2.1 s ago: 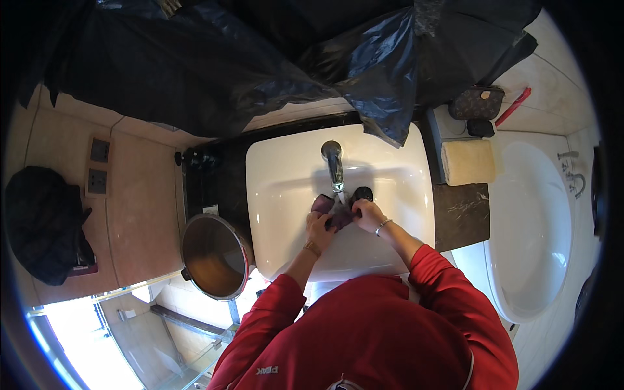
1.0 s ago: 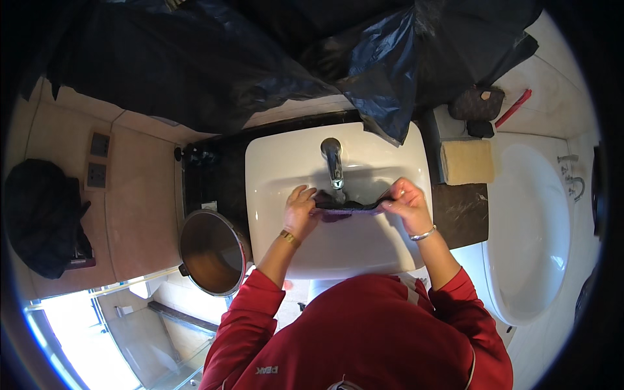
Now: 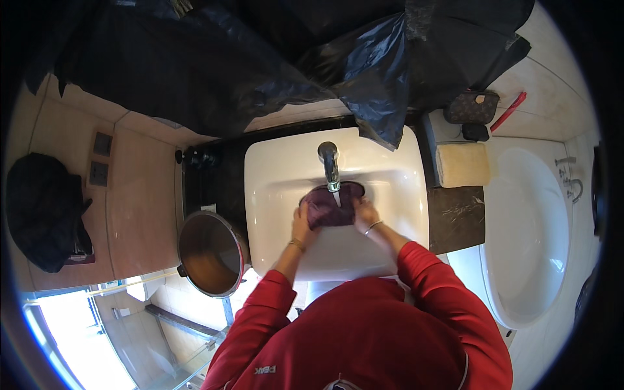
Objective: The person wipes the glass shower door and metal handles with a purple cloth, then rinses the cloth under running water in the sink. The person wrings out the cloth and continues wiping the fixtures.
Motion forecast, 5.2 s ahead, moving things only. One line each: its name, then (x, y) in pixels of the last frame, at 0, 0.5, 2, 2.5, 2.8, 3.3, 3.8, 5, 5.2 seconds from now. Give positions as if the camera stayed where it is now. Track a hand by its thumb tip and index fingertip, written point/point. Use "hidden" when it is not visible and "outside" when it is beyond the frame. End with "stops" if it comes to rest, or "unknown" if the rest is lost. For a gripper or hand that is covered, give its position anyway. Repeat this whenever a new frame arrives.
purple and black cloth: (331, 206) (322, 217) (310, 228) (324, 207) (308, 226) (325, 219) (313, 229) (313, 224) (326, 213)
left hand: (318, 226)/(306, 201) (308, 208)/(311, 206) (301, 217)/(316, 212) (289, 218)/(287, 217) (303, 215)/(312, 211) (319, 217)/(321, 209) (320, 229)/(324, 222) (308, 207)/(320, 207) (311, 212)/(317, 207)
right hand: (354, 214)/(355, 199) (324, 213)/(328, 206) (302, 230)/(305, 221) (352, 197)/(355, 187) (300, 233)/(301, 229) (339, 211)/(342, 202) (310, 224)/(306, 221) (318, 220)/(313, 216) (348, 194)/(352, 181)

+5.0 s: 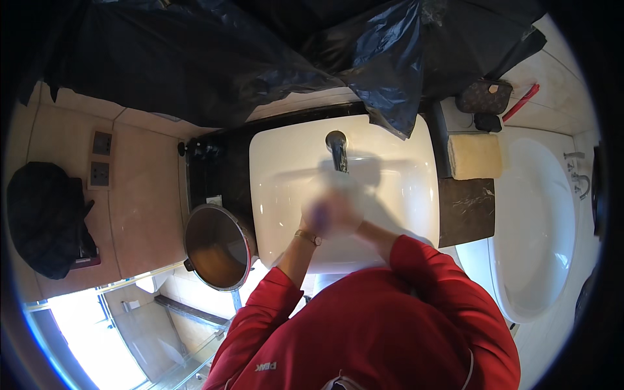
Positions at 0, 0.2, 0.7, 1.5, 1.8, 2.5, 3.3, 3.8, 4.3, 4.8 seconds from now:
purple and black cloth: (322, 214) (336, 203) (334, 203) (331, 205) (338, 190) (349, 195) stops
left hand: (316, 196)/(329, 196) (320, 202)/(327, 197) (318, 195)/(329, 197) (320, 215)/(319, 210) (300, 213)/(301, 202) (334, 203)/(336, 198) (344, 198)/(345, 193) (347, 212)/(347, 208) (339, 189)/(337, 192) (327, 204)/(329, 201)
right hand: (328, 210)/(322, 206) (358, 183)/(362, 170) (310, 207)/(312, 200) (343, 202)/(351, 192) (376, 192)/(374, 176) (289, 234)/(290, 219) (281, 258)/(263, 233) (280, 247)/(269, 234) (288, 240)/(275, 230) (353, 210)/(356, 195)

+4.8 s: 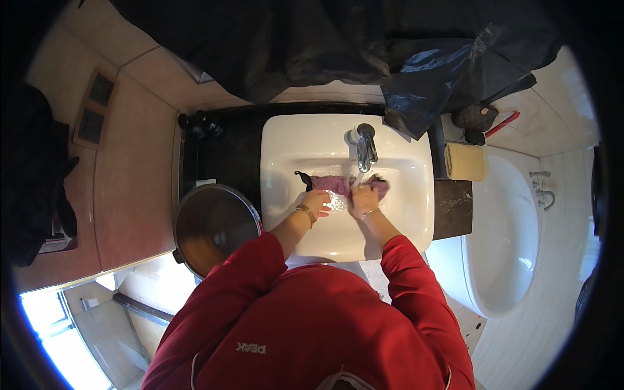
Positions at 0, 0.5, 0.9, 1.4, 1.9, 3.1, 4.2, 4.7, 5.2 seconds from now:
left hand: (328, 196)/(328, 193) (328, 190)/(328, 191) (352, 205)/(352, 199) (356, 194)/(352, 190) (357, 193)/(357, 194) (359, 202)/(360, 200) (352, 210)/(352, 207) (347, 211)/(346, 206) (331, 194)/(333, 192)
right hand: (351, 204)/(353, 190) (318, 207)/(318, 191) (316, 236)/(302, 219) (293, 234)/(284, 216) (320, 231)/(315, 203) (307, 227)/(294, 217) (310, 238)/(295, 222) (325, 231)/(313, 206) (359, 199)/(365, 175)

